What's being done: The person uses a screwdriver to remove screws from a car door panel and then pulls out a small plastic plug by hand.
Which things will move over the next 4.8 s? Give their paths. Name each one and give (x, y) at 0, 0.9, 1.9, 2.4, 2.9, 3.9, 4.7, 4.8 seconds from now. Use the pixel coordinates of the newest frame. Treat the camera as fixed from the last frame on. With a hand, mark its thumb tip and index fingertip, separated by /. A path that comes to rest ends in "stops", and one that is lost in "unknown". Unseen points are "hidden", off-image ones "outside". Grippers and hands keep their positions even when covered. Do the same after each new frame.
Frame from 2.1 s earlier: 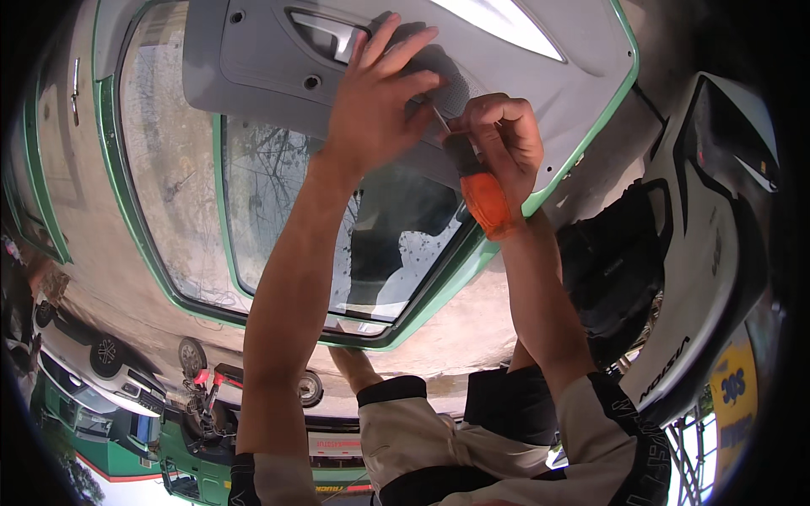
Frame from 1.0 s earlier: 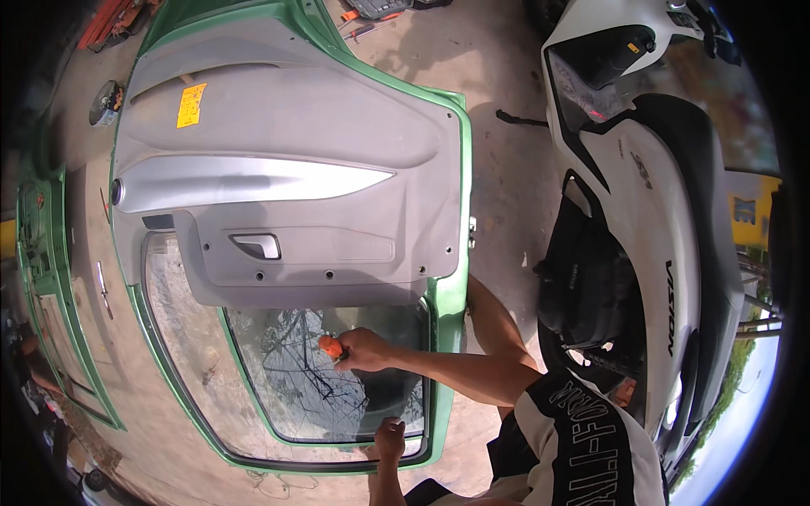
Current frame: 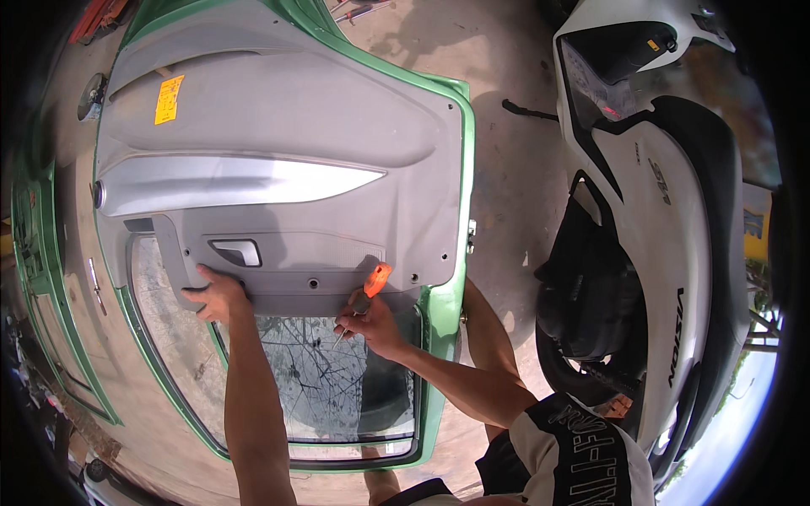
orange-handled screwdriver: (366, 293) (338, 240) (339, 227) stops
small green plastic plug with thin pin: hidden hidden hidden hidden hidden hidden (495, 177) (478, 250)
left hand: (199, 263)/(183, 294) (204, 258)/(181, 271) (170, 87)/(171, 107) (169, 109)/(181, 114) (196, 127)/(169, 113) (175, 66)/(175, 78) (251, 120)/(229, 95) (277, 176)/(253, 144)
right hand: (343, 314)/(347, 304) (357, 261)/(365, 235) (389, 18)/(393, 23) outside outside unknown

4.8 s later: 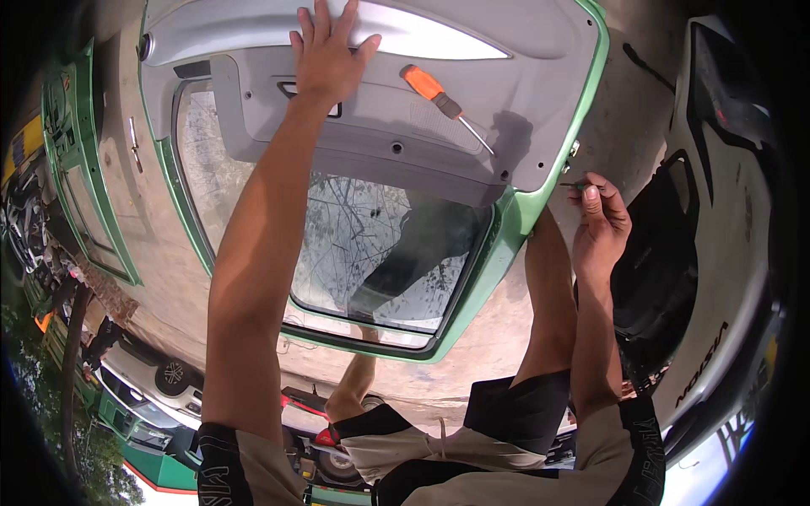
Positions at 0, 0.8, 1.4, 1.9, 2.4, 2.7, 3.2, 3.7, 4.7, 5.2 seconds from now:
small green plastic plug with thin pin: (578, 186) (430, 151) (394, 149) (394, 150) (396, 152) (398, 154) (390, 154) (395, 151) stops
right hand: (585, 186)/(580, 175) (435, 151)/(436, 139) (404, 148)/(398, 144) (404, 150)/(396, 147) (409, 153)/(400, 150) (408, 155)/(402, 150) (399, 153)/(396, 150) (402, 154)/(402, 149) stops

